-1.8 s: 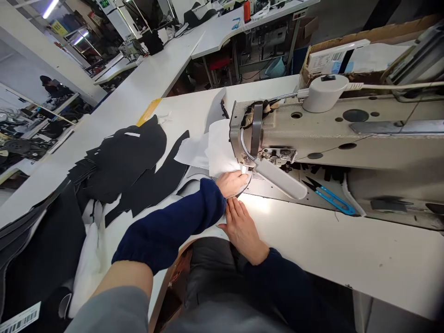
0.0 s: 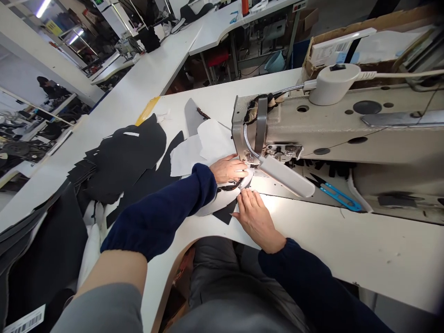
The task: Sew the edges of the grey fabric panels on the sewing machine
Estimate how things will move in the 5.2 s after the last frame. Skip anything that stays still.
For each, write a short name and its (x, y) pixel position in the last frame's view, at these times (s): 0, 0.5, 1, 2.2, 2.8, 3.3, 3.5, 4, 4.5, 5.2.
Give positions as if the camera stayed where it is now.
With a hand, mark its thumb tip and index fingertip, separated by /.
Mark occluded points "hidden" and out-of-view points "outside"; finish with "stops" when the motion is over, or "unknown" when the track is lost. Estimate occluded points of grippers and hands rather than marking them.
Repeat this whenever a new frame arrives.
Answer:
left hand: (241, 181)/(247, 177) (242, 177)/(248, 176) (243, 179)/(250, 178) (245, 173)/(249, 177) (254, 188)/(250, 174) (244, 178)/(245, 179) (246, 179)/(245, 180) (246, 176)/(243, 177) (244, 173)/(246, 174) (244, 171)/(247, 172)
right hand: (232, 211)/(239, 195) (240, 204)/(245, 189) (244, 205)/(247, 190) (234, 203)/(235, 194) (231, 203)/(234, 201) (227, 201)/(219, 199) (237, 185)/(217, 188) (226, 202)/(233, 191) (225, 201)/(234, 190) (233, 203)/(229, 196)

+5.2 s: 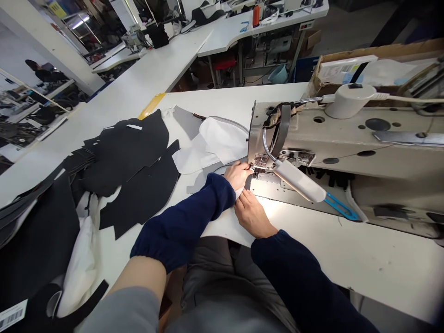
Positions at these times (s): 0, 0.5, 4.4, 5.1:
left hand: (248, 174)/(251, 175) (228, 188)/(233, 191) (150, 208)/(151, 200) (147, 166)/(149, 166)
right hand: (236, 204)/(232, 197) (251, 214)/(246, 206) (217, 239)/(205, 227) (228, 233)/(206, 224)

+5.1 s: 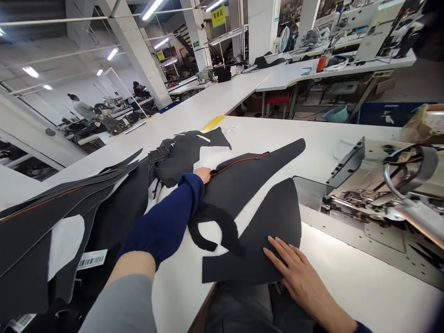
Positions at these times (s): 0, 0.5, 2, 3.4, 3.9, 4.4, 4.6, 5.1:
grey fabric panel with white lining: (236, 183) (177, 135) (258, 247) (269, 247) (271, 244) (272, 223) (279, 219) (282, 211)
curved black fabric piece: (267, 236) (265, 232) (310, 229) hidden hidden hidden hidden (317, 252)
left hand: (209, 174)/(209, 175) (187, 148)/(194, 131) (298, 231)/(297, 218) (317, 229)/(314, 215) (315, 238)/(313, 220) (317, 242)/(320, 228) (308, 267)/(314, 252) (310, 253)/(316, 240)
right hand: (290, 271)/(265, 250) (277, 265)/(263, 244) (280, 269)/(272, 270) (289, 280)/(277, 273) unknown

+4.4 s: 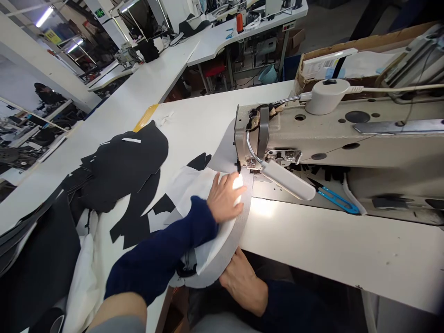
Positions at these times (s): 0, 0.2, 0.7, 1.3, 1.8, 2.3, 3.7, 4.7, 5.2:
grey fabric panel with white lining: (208, 203) (214, 196) (215, 188) (214, 175) (217, 175) (217, 168) (219, 163) (213, 155) (215, 158)
left hand: (243, 205)/(245, 191) (237, 230)/(243, 213) (241, 215)/(247, 201) (243, 195)/(249, 181) (237, 206)/(244, 195) (242, 192)/(249, 182) (243, 193)/(248, 186) (243, 185)/(247, 183) (247, 188)/(247, 188)
right hand: (220, 266)/(217, 266) (219, 267)/(218, 267) (223, 256)/(221, 248) (218, 241)/(220, 227) (213, 247)/(213, 229) (212, 240)/(219, 223) (216, 234)/(223, 214) (222, 222)/(220, 211) (214, 231)/(216, 214)

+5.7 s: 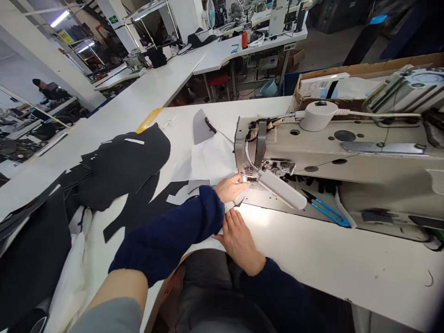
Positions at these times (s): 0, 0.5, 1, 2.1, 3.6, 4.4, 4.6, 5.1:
curved black fabric piece: hidden (219, 225) (226, 227) (229, 219) (238, 192) stops
right hand: (214, 234)/(222, 215) (218, 233)/(225, 213) (224, 229)/(233, 213) (229, 219)/(232, 210) (235, 211)/(232, 198) stops

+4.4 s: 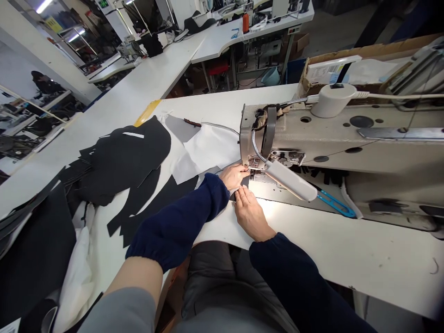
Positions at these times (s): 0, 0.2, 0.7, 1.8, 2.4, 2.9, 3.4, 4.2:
grey fabric panel with white lining: (207, 153) (207, 153) (208, 152) (199, 173) (181, 179) (177, 180) stops
left hand: (243, 176)/(250, 176) (243, 175)/(249, 176) (244, 177)/(248, 174) (228, 205)/(221, 198) (192, 217)/(188, 214) (213, 222)/(214, 207) (276, 198)/(274, 182) (280, 214)/(280, 196)
right hand: (237, 203)/(236, 192) (236, 204)/(237, 192) (238, 205)/(236, 194) (249, 203)/(244, 199) (254, 206)/(248, 199) (297, 183)/(285, 177) (279, 187)/(275, 180) (314, 199)/(310, 191)

